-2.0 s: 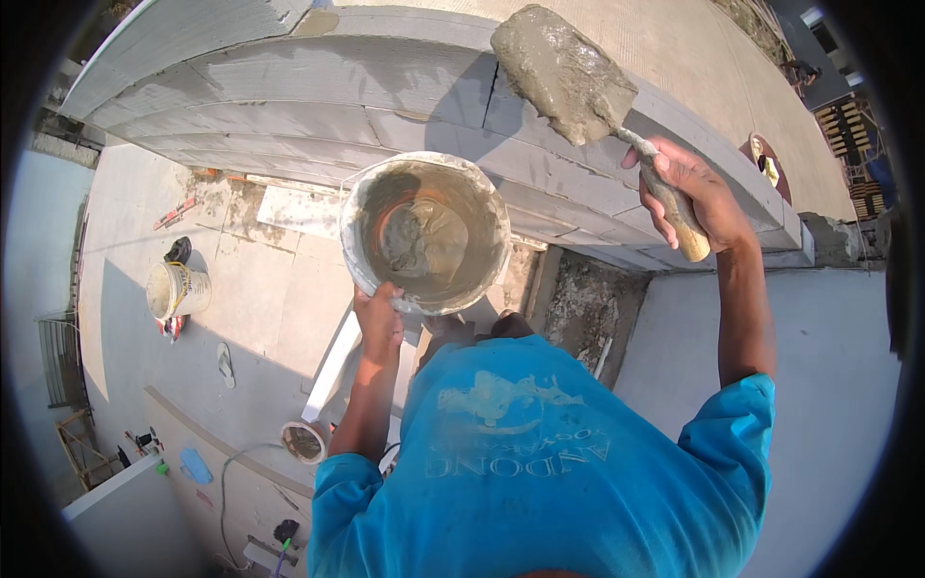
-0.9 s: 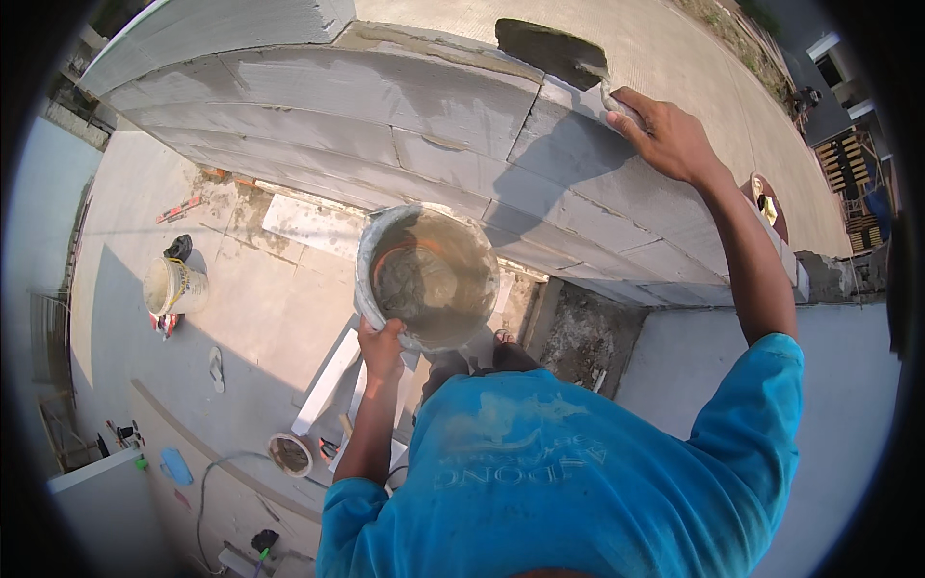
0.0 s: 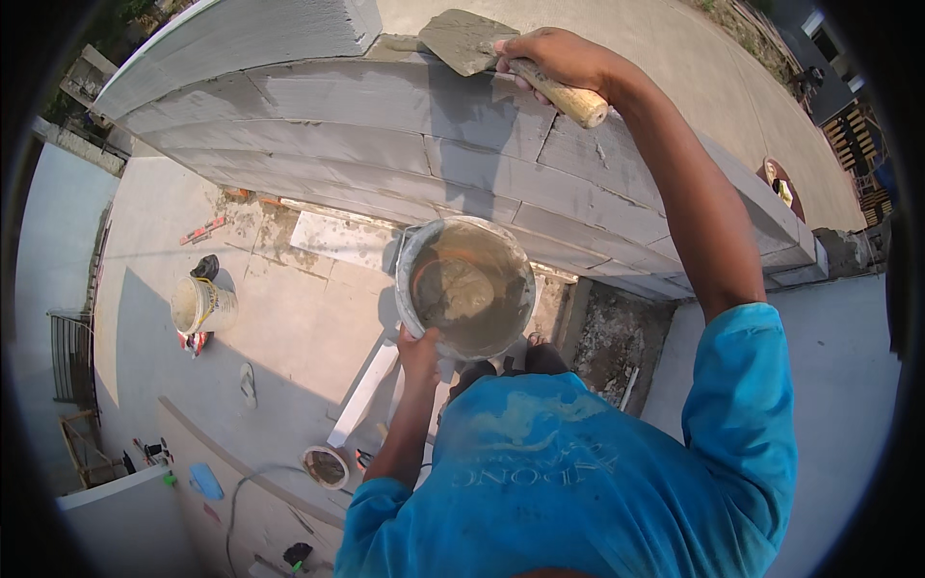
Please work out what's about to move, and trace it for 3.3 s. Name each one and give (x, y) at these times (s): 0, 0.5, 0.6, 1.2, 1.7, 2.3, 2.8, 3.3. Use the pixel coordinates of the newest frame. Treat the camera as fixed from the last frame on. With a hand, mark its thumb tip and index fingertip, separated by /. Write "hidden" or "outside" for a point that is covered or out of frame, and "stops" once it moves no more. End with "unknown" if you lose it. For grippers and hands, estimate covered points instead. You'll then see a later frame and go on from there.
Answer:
mortar-stained orange bucket: (465, 288) (455, 292) (460, 291) (541, 269) (578, 257) (575, 291) (593, 282) (607, 261)
wooden-handled trowel: (506, 58) (630, 104) (664, 137) (559, 308) (640, 304) (697, 132) (675, 276) (685, 296)
left hand: (435, 332)/(423, 308) (422, 332)/(413, 304) (425, 328)/(417, 300) (517, 312)/(507, 283) (548, 306)/(530, 280) (549, 335)/(531, 308) (571, 325)/(557, 299) (582, 310)/(563, 285)
right hand: (502, 49)/(507, 71) (632, 91)/(638, 119) (673, 131)/(670, 157) (565, 323)/(575, 310) (655, 315)/(645, 326) (716, 156)/(715, 138) (690, 294)/(693, 281) (703, 303)/(692, 314)

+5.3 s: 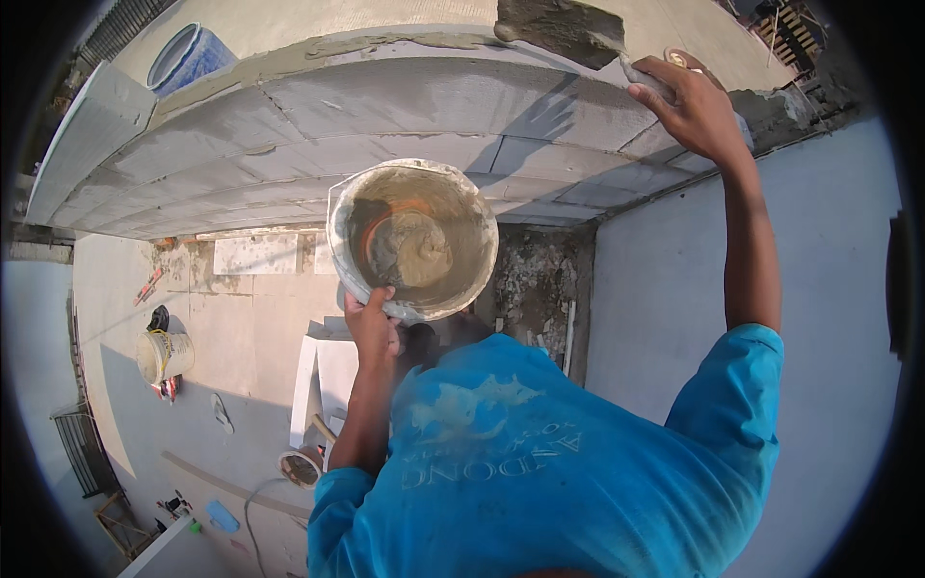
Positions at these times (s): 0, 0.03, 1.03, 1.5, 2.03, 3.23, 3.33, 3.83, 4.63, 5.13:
mortar-stained orange bucket: (413, 240) (414, 242) (367, 263) (283, 272) (243, 295) (227, 336) (227, 336) (226, 341) (236, 345) (236, 344)
wooden-handled trowel: (607, 55) (602, 53) (445, 150) (336, 264) (258, 345) (161, 129) (144, 141) (139, 141) (141, 150) (125, 169)
left hand: (385, 287)/(365, 267) (386, 290)/(365, 271) (348, 308)/(332, 289) (287, 316)/(273, 303) (243, 338)/(230, 324) (244, 386)/(229, 382) (243, 387)/(229, 383) (243, 391)/(228, 387) (253, 398)/(238, 395) (259, 398)/(243, 393)
right hand: (633, 86)/(639, 65) (624, 80)/(629, 59) (452, 188)/(453, 177) (369, 294)/(375, 268) (281, 361)/(283, 344) (131, 176)/(142, 156) (125, 185)/(136, 164) (127, 137)/(117, 165) (147, 142)/(125, 160) (125, 163)/(112, 199)

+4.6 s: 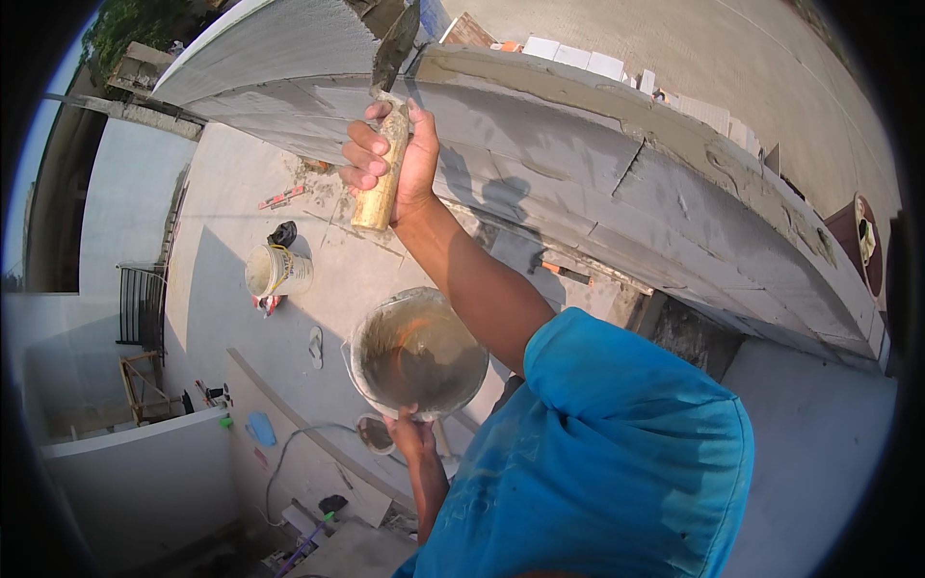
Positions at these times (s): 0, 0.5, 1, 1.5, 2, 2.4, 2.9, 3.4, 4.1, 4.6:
mortar-stained orange bucket: (419, 354) (422, 355) (435, 358) (439, 384) (458, 396) stops
wooden-handled trowel: (386, 98) (353, 114) (452, 339) (451, 375) (472, 389) (473, 391) (473, 391) (473, 391) hidden hidden
long white concrete block: (403, 390) (403, 390) (403, 390) (403, 390) (403, 390) (408, 385) (389, 357) (445, 436) outside hidden
left hand: (413, 408)/(391, 393) (421, 411)/(398, 394) (453, 390)/(439, 383) (471, 402)/(462, 401) (487, 418)/(490, 418) (561, 456)/(576, 451) (480, 486)/(474, 501) (421, 427)/(398, 383) (402, 460)/(432, 537) unknown
right hand: (415, 100)/(374, 111) (371, 114)/(331, 154) (464, 336)/(481, 324) (500, 349)/(506, 336) (442, 330)/(432, 319) (438, 371)/(416, 361) (429, 343)/(406, 326) (522, 432)/(494, 383) (754, 520)/(824, 485) unknown

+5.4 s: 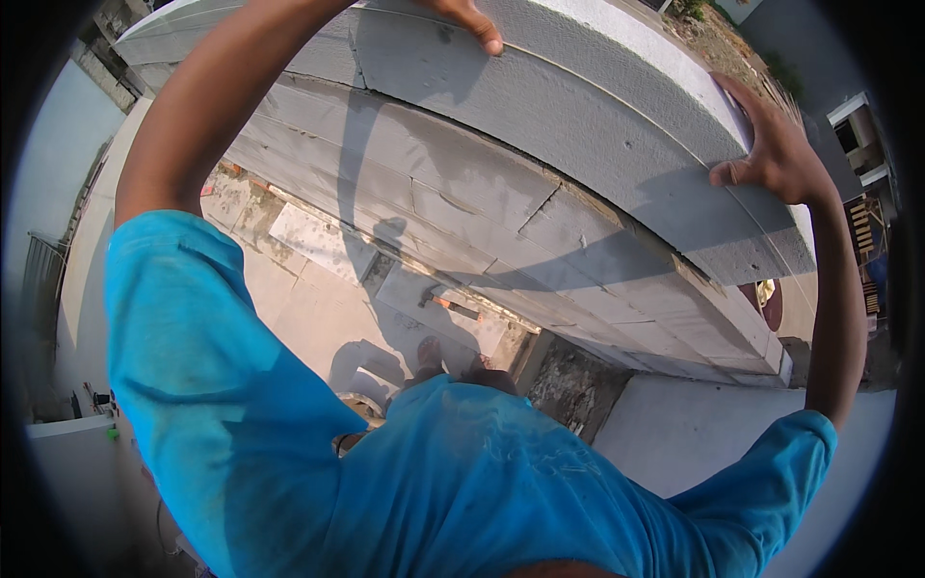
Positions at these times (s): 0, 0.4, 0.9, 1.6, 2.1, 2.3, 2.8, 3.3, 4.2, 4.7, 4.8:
long white concrete block: (585, 123) (585, 132) (598, 144) (585, 121) (609, 140) (618, 137) stops
left hand: (475, 45)/outside (447, 55)/outside (416, 53)/outside (411, 40)/outside (413, 21)/outside (497, 133)/(539, 106) (674, 80)/(676, 45) outside (389, 404)/(400, 395) (383, 492)/(380, 501) (363, 483)/(346, 492)
right hand: (725, 178)/(718, 74) (702, 178)/(698, 89) (700, 182)/(691, 101) (723, 204)/(725, 115) (791, 431)/(808, 396) (618, 424)/(631, 424) (571, 402)/(582, 394) (578, 414)/(581, 406) (526, 359)/(528, 353) (477, 395)/(480, 393) (476, 392)/(480, 392)

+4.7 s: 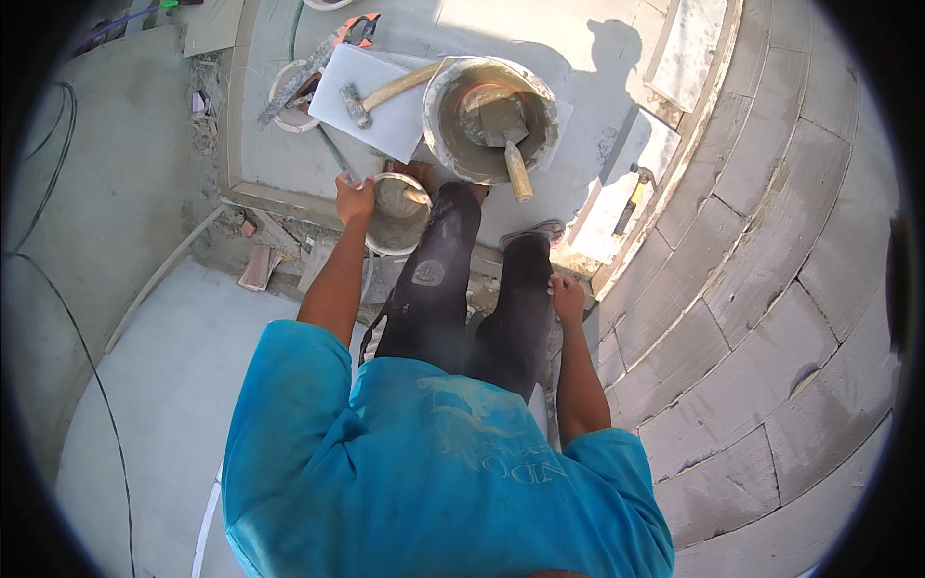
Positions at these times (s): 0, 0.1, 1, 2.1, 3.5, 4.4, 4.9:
long white concrete block: (778, 521) (778, 521) (778, 521) (774, 495) (781, 503) (773, 490) (737, 551)
wooden-handled ball-peen hammer: (387, 91) (387, 91) (613, 302) outside outside (636, 567) (584, 505)
left hand: (370, 176)/(350, 173) (370, 141)/(345, 120) (599, 353)/(641, 344) unknown
right hand: (552, 276)/(552, 275) (556, 275)/(553, 274) (639, 408)/(661, 396) (618, 572)/(622, 557) outside (647, 563)/(648, 551) (597, 516)/(592, 504)

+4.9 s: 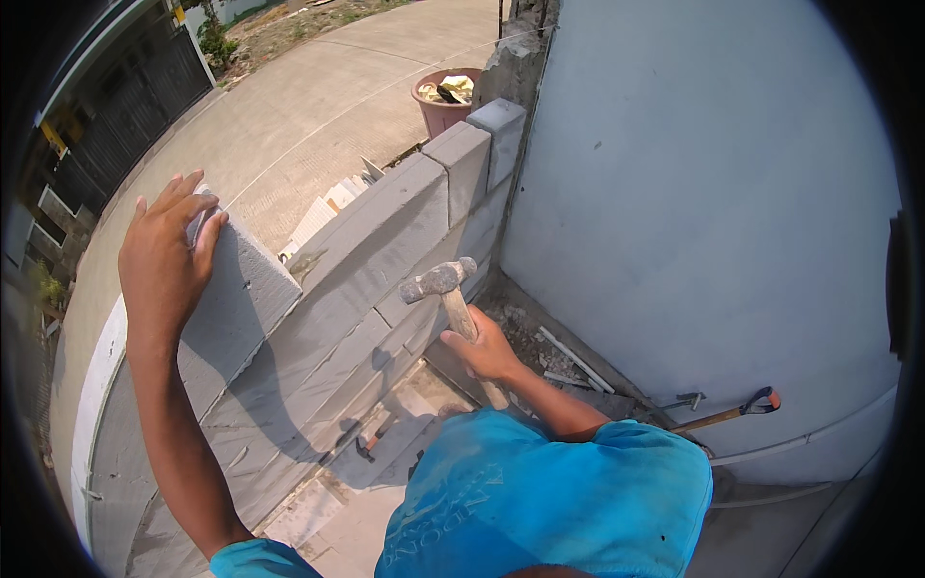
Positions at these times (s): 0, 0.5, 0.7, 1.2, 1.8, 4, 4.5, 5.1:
long white concrete block: (195, 340) (219, 324) (227, 322) (193, 309) stops
wooden-handled ball-peen hammer: (462, 321) (502, 320) (514, 318) (498, 321) (436, 384) (424, 354) (442, 364) (508, 241)
left hand: (211, 223)/(206, 188) (224, 218)/(213, 192) (213, 216)/(204, 194) (432, 336)/(392, 301) (417, 404)/(393, 399) (407, 372)/(377, 368) (412, 382)/(391, 372) (489, 250)/(471, 237)
right hand: (443, 336)/(451, 325) (488, 335)/(498, 325) (497, 332)/(506, 321) (490, 339)/(488, 329) (558, 28)/(563, 25) (589, 27)/(580, 21) (570, 29)/(572, 28) (567, 28)/(566, 30)

